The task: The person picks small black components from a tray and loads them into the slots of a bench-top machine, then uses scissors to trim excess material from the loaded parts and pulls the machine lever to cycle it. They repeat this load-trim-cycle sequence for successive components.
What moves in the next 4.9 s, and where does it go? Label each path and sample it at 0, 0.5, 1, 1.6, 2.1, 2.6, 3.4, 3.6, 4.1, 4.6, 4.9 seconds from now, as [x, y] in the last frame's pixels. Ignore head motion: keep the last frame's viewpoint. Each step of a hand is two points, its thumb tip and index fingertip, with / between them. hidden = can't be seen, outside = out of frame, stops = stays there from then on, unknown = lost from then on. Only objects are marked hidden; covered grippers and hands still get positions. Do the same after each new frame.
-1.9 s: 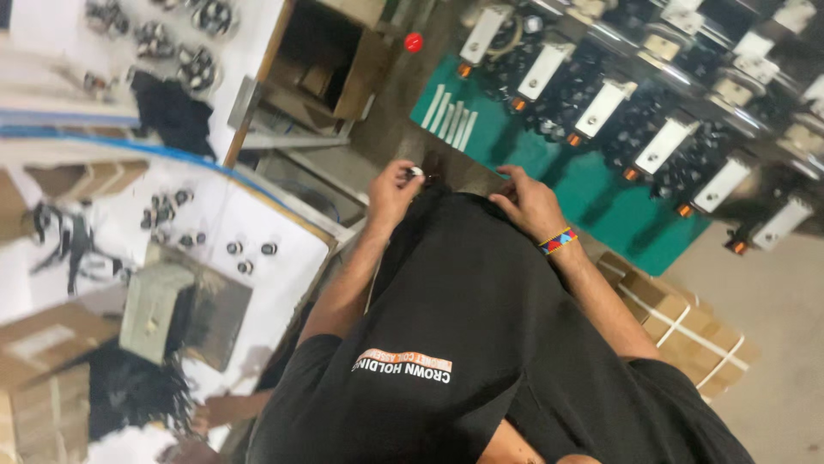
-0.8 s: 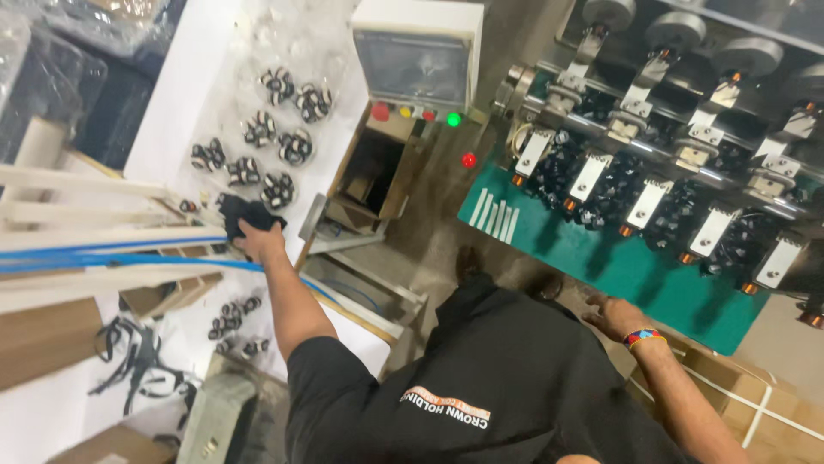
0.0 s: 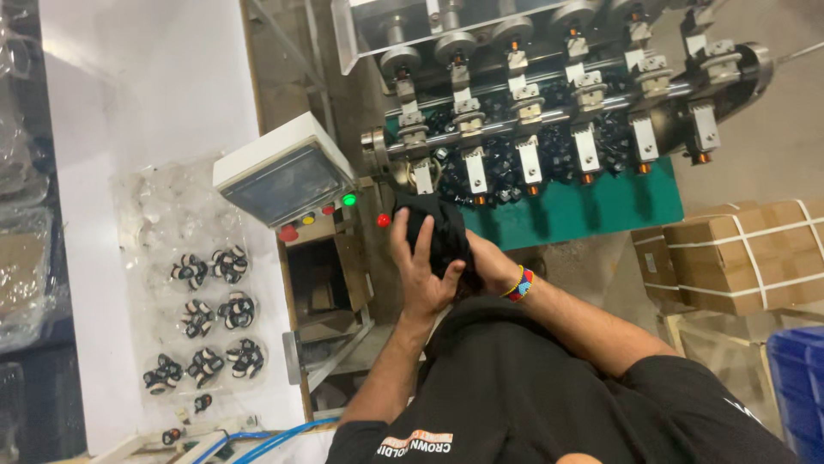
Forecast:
black cloth: [435, 232] [528, 229] [740, 251] outside outside outside outside [721, 221] [685, 198] [606, 214] [599, 221]
left hand: [454, 264]/[426, 226] [457, 194]/[471, 201] [671, 231]/[652, 214] [708, 266]/[662, 173] [809, 342]/[756, 245] [725, 274]/[713, 227] [725, 288]/[714, 260] [618, 306]/[598, 276] [451, 374]/[426, 368] [440, 317]/[430, 315] [451, 348]/[440, 347]
right hand: [457, 228]/[433, 224] [510, 253]/[489, 242] [586, 236]/[571, 232] [677, 251]/[656, 217] [725, 236]/[726, 223] [746, 219]/[691, 207] [729, 242]/[718, 232] [675, 213]/[693, 229] [651, 207]/[670, 188] [575, 243]/[578, 213] [573, 249]/[578, 220]

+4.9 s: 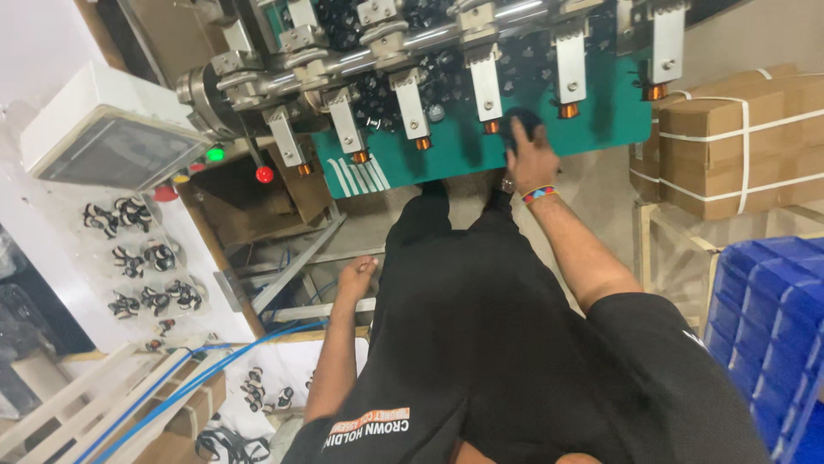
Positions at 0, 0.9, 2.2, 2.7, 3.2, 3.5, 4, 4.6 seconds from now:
black cloth: [520, 129] [514, 119] [498, 104] [436, 179] [372, 233] [189, 312] [190, 333] [190, 333]
left hand: [380, 254]/[373, 251] [406, 211]/[399, 203] [434, 223]/[432, 213] [442, 171]/[403, 152] [366, 224]/[369, 224] [204, 295]/[169, 314] [271, 250]/[265, 244] [403, 189]/[400, 187]
right hand: [507, 149]/[513, 116] [487, 123]/[482, 87] [486, 108]/[455, 95] [443, 152]/[421, 162] [401, 255]/[380, 246] [412, 194]/[401, 170] [443, 117]/[439, 98] outside

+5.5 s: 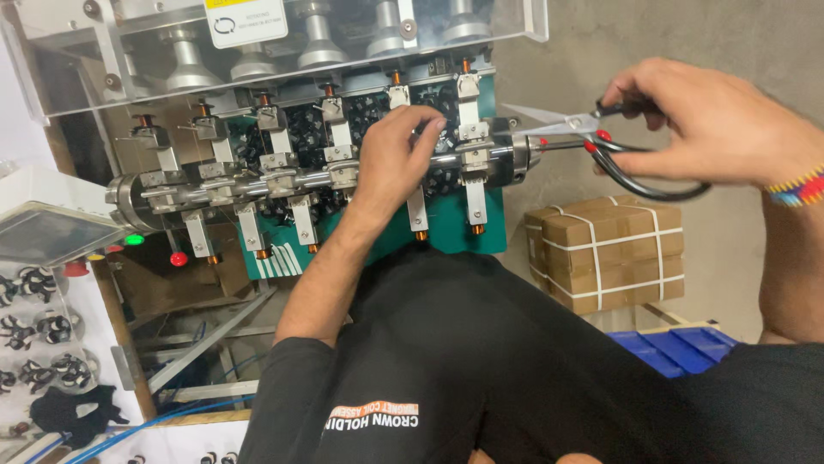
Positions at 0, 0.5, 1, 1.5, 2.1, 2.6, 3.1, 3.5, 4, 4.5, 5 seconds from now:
black-handled scissors: [595, 135] [527, 125] [561, 181] [557, 200] [459, 153] [515, 209] [412, 139] [404, 178] [443, 216] [317, 156] [358, 203]
left hand: [441, 125]/[439, 120] [462, 98]/[453, 101] [473, 106]/[469, 100] [504, 102]/[497, 100] [387, 97]/[382, 96] [430, 108]/[426, 108] [316, 108]/[306, 118] [314, 100]/[308, 98] [370, 108]/[365, 110] [272, 131]/[265, 137] [262, 133]/[259, 131]
right hand: [620, 159]/[617, 100] [530, 137]/[525, 98] [573, 195]/[562, 155] [573, 215]/[564, 174] [473, 165]/[469, 130] [533, 228]/[528, 191] [428, 162]/[423, 119] [421, 194]/[413, 163] [460, 228]/[447, 197] [335, 176]/[326, 133] [382, 221]/[366, 187]

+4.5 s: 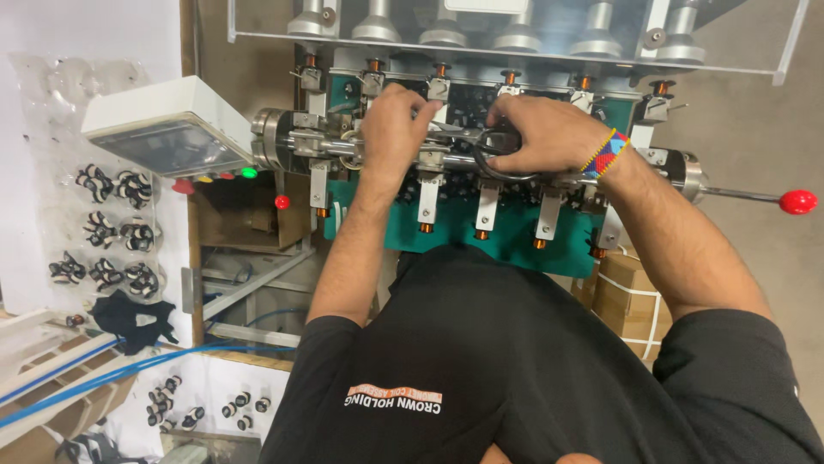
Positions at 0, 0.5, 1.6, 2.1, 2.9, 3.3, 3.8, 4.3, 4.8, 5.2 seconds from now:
black-handled scissors: [479, 139] [507, 196] [405, 160] [450, 203] [343, 156] [426, 247] [516, 228] hidden hidden hidden
left hand: [434, 103]/[422, 107] [434, 103]/[432, 100] [353, 70]/[350, 69] [408, 100]/[402, 98] [285, 68]/[281, 67] [332, 101]/[330, 99] [336, 89]/[332, 85] [560, 264]/[584, 253] [557, 252]/[546, 260] [545, 273]/[546, 251]
right hand: [493, 163]/[493, 119] [529, 221]/[519, 182] [424, 183]/[419, 147] [470, 225]/[465, 187] [364, 181]/[357, 145] [440, 265]/[436, 239] [511, 212]/[529, 195] [514, 273]/[505, 252] [583, 281]/[583, 267] [591, 239]/[571, 250]

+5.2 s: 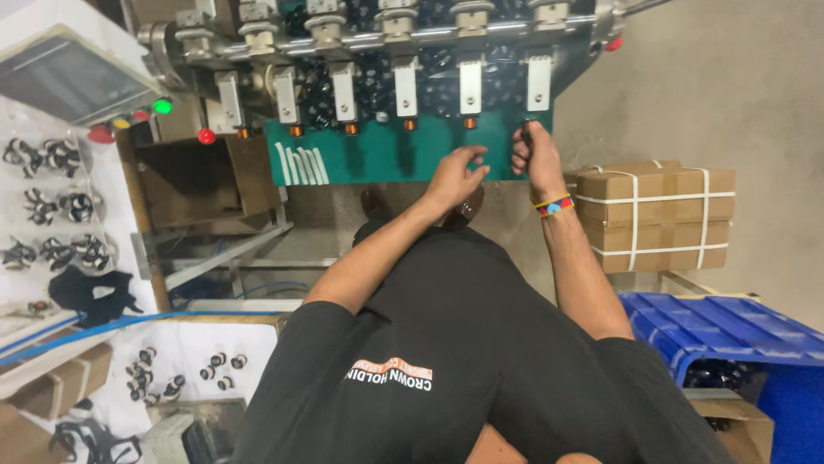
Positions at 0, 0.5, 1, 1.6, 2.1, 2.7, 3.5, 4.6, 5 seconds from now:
black bobbin wound with copper wire: [529, 129] [353, 197] [331, 212] [322, 173] [273, 205] [267, 179] [288, 186] [350, 210] [489, 151]
white tape strip: [321, 165] [321, 165] [321, 165] [321, 165] [324, 167] [300, 172] [319, 197] [357, 209] hidden
left hand: [493, 164]/[491, 141] [358, 209]/[365, 188] [335, 219]/[347, 203] [329, 183]/[329, 168] [285, 217]/[279, 201] [289, 198]/[275, 161] [288, 194]/[300, 177] [349, 210]/[361, 206] [278, 104]/[278, 85]
right hand: [535, 119]/[518, 138] [378, 180]/[377, 212] [339, 195]/[345, 194] [343, 201]/[346, 205] [302, 147]/[301, 140] [286, 182]/[283, 166] [307, 203]/[308, 199] [346, 222]/[349, 199] [475, 142]/[490, 129]

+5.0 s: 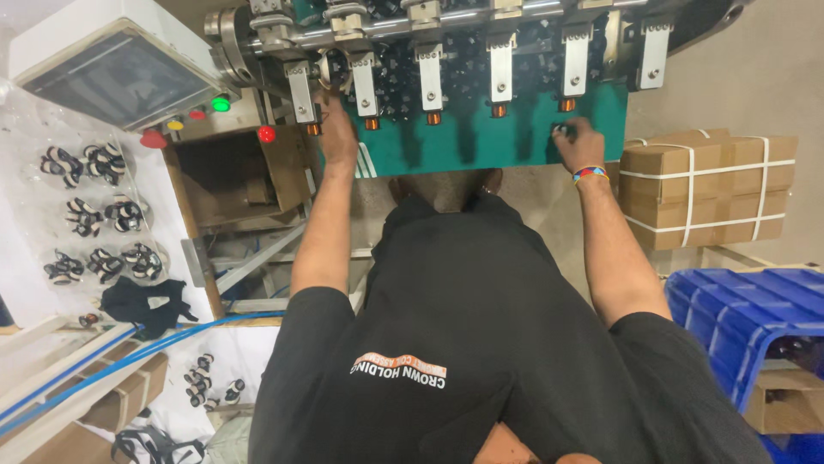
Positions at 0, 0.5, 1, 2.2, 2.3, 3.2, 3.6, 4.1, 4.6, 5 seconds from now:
black bobbin wound with copper wire: [564, 131] hidden hidden [573, 111] stops
roll of white tape: [333, 72] [336, 69] [425, 197] [526, 194] [524, 192] [507, 196] [500, 205] [494, 193] [495, 194] [484, 195]
white tape strip: hidden hidden hidden hidden hidden hidden [500, 186] [510, 151] stops
left hand: [342, 93]/[341, 72] [327, 79]/[332, 55] [404, 191]/[416, 182] [538, 134]/[537, 118] [538, 132]/[534, 123] [534, 133]/[538, 109] [506, 181]/[498, 168] [511, 168]/[494, 136] [513, 136]/[504, 120] [501, 179]/[492, 162]
right hand: [548, 122]/[564, 107] [472, 203]/[475, 191] [433, 215]/[441, 185] [534, 170]/[521, 189] [534, 165]/[522, 183] [515, 158]/[509, 165] [495, 195]/[490, 200] [484, 179]/[488, 187] [501, 159]/[490, 178] [483, 187]/[472, 193]

